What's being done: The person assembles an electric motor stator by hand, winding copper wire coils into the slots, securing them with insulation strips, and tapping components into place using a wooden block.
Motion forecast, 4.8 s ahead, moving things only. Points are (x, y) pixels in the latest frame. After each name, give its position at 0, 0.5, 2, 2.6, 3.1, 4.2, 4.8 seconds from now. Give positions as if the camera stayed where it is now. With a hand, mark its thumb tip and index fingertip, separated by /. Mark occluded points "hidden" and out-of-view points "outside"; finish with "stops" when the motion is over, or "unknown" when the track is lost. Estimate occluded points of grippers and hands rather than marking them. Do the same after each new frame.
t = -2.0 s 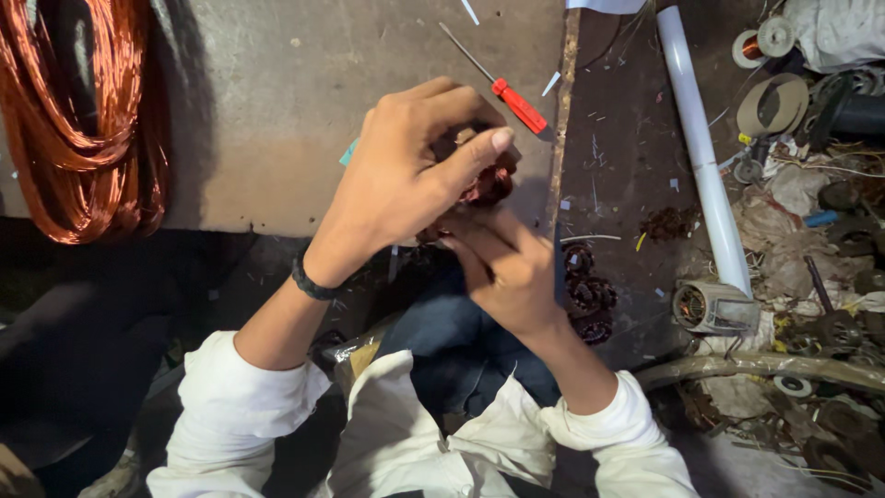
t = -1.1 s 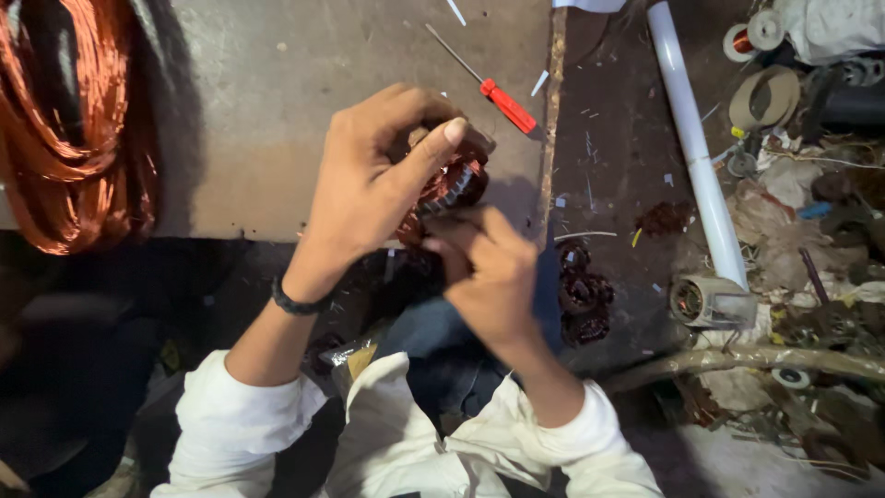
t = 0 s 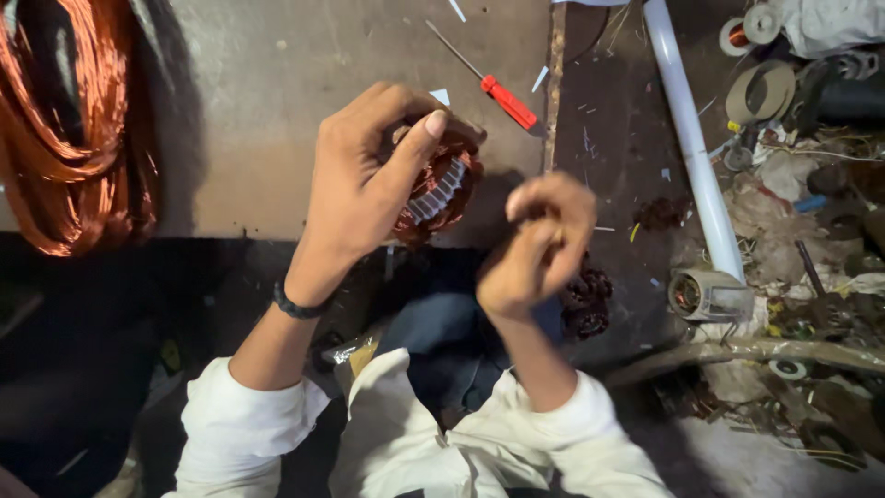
small stator with copper windings: (434, 180) (435, 168) (434, 189) (455, 187) (462, 190) (458, 183) (457, 180)
left hand: (439, 115)/(437, 113) (435, 93)/(440, 107) (430, 131)/(438, 122) (476, 162)/(480, 148) (484, 159)/(487, 149) (457, 150)/(452, 137) (461, 147)/(456, 139)
right hand: (568, 213)/(564, 167) (463, 231)/(445, 217) (571, 185)/(564, 161) (547, 227)/(556, 212) (515, 241)/(502, 236) (543, 171)/(523, 117) (457, 249)/(454, 222)

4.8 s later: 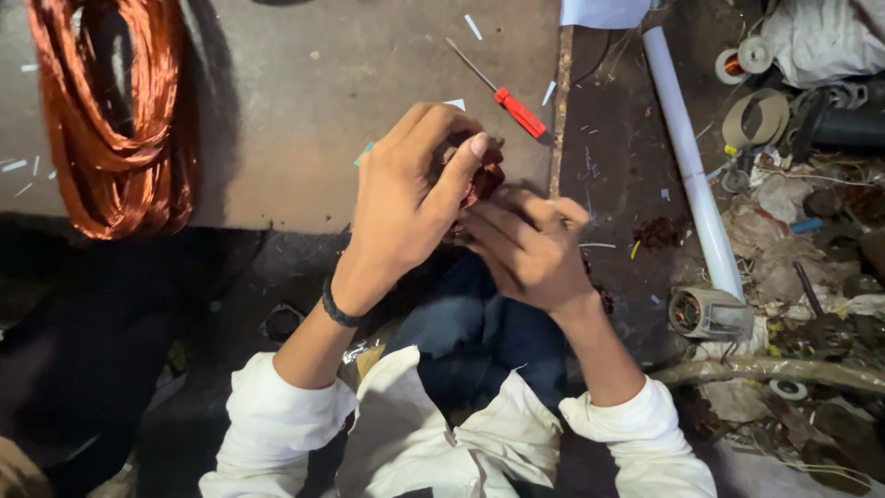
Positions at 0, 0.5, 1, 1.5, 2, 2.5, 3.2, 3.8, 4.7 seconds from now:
small stator with copper windings: (470, 177) (462, 161) (475, 178) (464, 166) (460, 171) (439, 154) (440, 159) (442, 192) (442, 192)
left hand: (480, 137)/(474, 132) (473, 118)/(450, 88) (479, 273)/(443, 208) (483, 267)/(466, 194) (501, 270)/(440, 229) (505, 245)/(457, 196) (502, 263)/(454, 182) (55, 57)/(72, 78) (7, 14)/outside
right hand: (468, 243)/(466, 216) (439, 232)/(453, 208) (485, 245)/(482, 198) (470, 261)/(481, 183) (470, 252)/(492, 219) (485, 219)/(480, 135) (488, 175)/(460, 76) (539, 176)/(551, 130) (536, 364)/(550, 329)

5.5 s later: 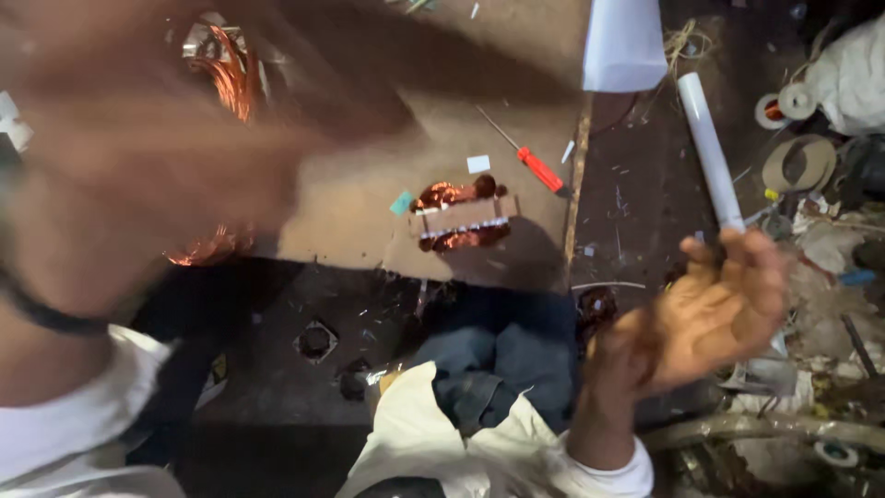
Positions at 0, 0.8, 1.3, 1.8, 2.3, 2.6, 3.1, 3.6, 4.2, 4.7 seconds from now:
small stator with copper windings: (462, 216) (481, 155) (460, 162) (454, 151) (452, 157) (451, 159) (453, 158) (461, 154) (442, 161) (447, 157)
wooden stick: hidden (554, 282) (512, 278) (516, 291) (496, 297) (478, 277) (468, 288) (489, 273) (630, 305) (482, 273)
left hand: (418, 250)/(429, 158) (529, 175)/outside (488, 150)/(465, 115) (479, 143)/(451, 98) (480, 141)/(445, 101) (479, 144)/(444, 105) (481, 137)/(441, 102) (492, 142)/(437, 90) (473, 165)/(419, 99) (484, 155)/(421, 91)
right hand: (625, 303)/(736, 261) (547, 333)/(574, 286) (523, 327)/(530, 289) (514, 340)/(525, 305) (495, 340)/(509, 302) (506, 334)/(504, 319) (493, 339)/(503, 305) (495, 325)/(505, 285) (558, 353)/(575, 310) (498, 333)/(497, 301)

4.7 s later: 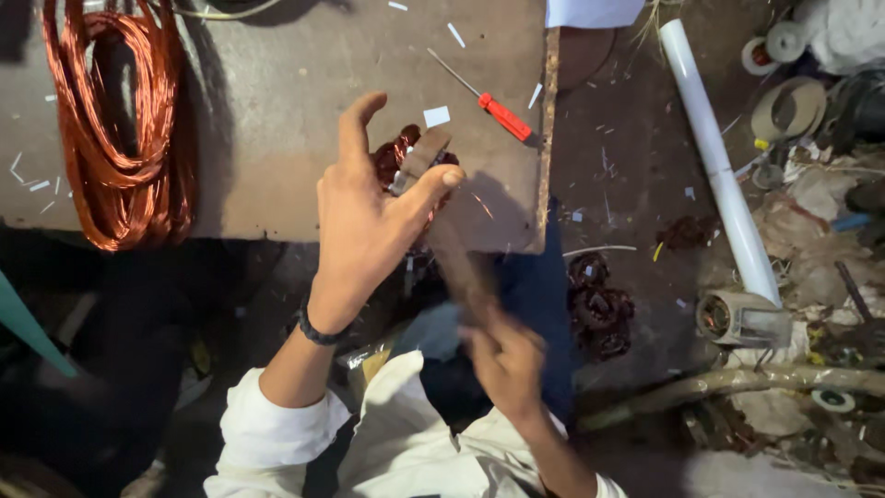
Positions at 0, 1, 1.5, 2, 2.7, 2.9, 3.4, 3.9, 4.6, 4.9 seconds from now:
small stator with copper windings: (418, 172) (447, 150) (409, 171) (414, 171) (422, 171) (424, 165) (431, 131) (427, 158) (429, 153) (434, 153)
wooden stick: (467, 279) (515, 266) (696, 391) (481, 287) (503, 257) (467, 268) (490, 263) (466, 275) (570, 279) (470, 262)
left hand: (456, 169)/(385, 99) (482, 200)/(398, 80) (440, 158)/(386, 99) (453, 144)/(389, 96) (461, 139)/(393, 90) (464, 132)/(393, 82) (467, 172)/(398, 75) (466, 149)/(389, 79) (471, 141)/(384, 71) (454, 143)/(381, 67)
right hand: (485, 342)/(484, 307) (512, 321)/(523, 278) (558, 371)/(581, 340) (498, 346)/(501, 314) (492, 322)/(507, 281) (494, 325)/(504, 280) (496, 317)/(509, 272) (485, 339)/(496, 308) (496, 317)/(520, 281) (492, 321)/(496, 278)

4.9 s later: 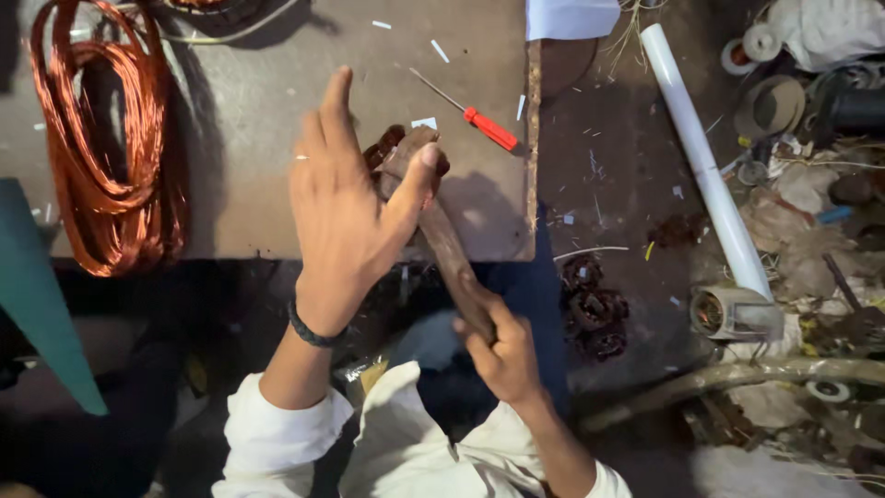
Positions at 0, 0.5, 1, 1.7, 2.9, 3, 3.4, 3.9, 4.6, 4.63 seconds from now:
small stator with copper windings: (407, 166) (412, 183) (401, 180) (409, 184) (410, 151) (403, 170) (404, 182) (409, 179) (400, 180) (400, 175)
wooden stick: (454, 270) (508, 266) (658, 350) (507, 295) (484, 267) (519, 277) (520, 282) (460, 285) (600, 292) (664, 333)
left hand: (425, 156)/(351, 85) (417, 172)/(379, 123) (424, 166)/(375, 103) (439, 164)/(379, 105) (423, 175)/(375, 93) (417, 155)/(371, 96) (429, 153)/(375, 105) (438, 157)/(372, 97) (416, 167)/(361, 105) (417, 167)/(362, 107)
right hand: (478, 327)/(480, 284) (515, 315)/(523, 277) (537, 365)/(553, 334) (507, 345)/(508, 320) (492, 329)/(505, 286) (521, 350)/(544, 305) (471, 342)/(478, 301) (459, 350)/(467, 298) (538, 362)/(564, 316) (532, 360)/(556, 315)

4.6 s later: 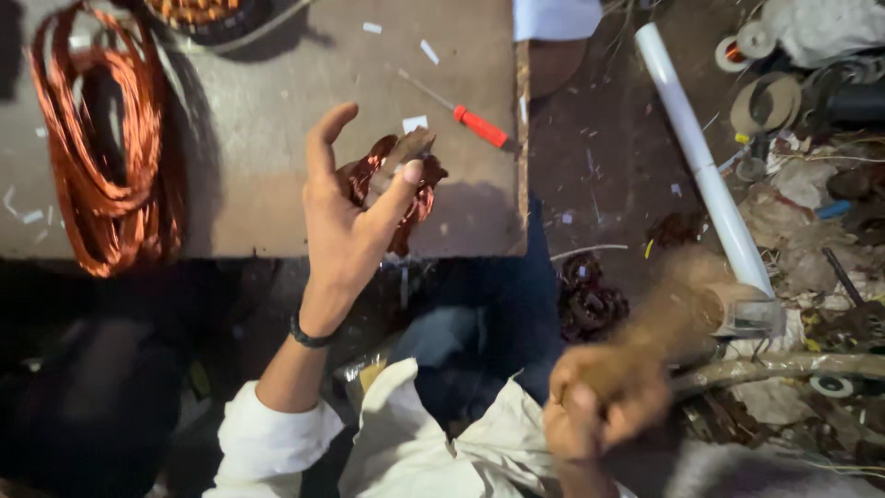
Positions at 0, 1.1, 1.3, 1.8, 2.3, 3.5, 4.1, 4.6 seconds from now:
small stator with copper windings: (396, 180) (407, 176) (418, 150) (390, 191) (400, 182) stops
wooden stick: (657, 332) (466, 281) (488, 272) (440, 290) (544, 278) (419, 16) (368, 49) (368, 49)
left hand: (412, 171)/(358, 114) (436, 160)/(362, 96) (441, 188)/(377, 94) (416, 160)/(362, 112) (430, 155)/(373, 109) (344, 103)/(317, 90) (396, 243)/(402, 207) (391, 236)/(401, 204)
right hand: (528, 361)/(551, 316) (472, 336)/(476, 289) (489, 330)/(504, 286) (453, 341)/(459, 304) (450, 332)/(459, 284) (432, 64)/(430, 7) (431, 246)/(444, 198) (457, 236)/(463, 230)

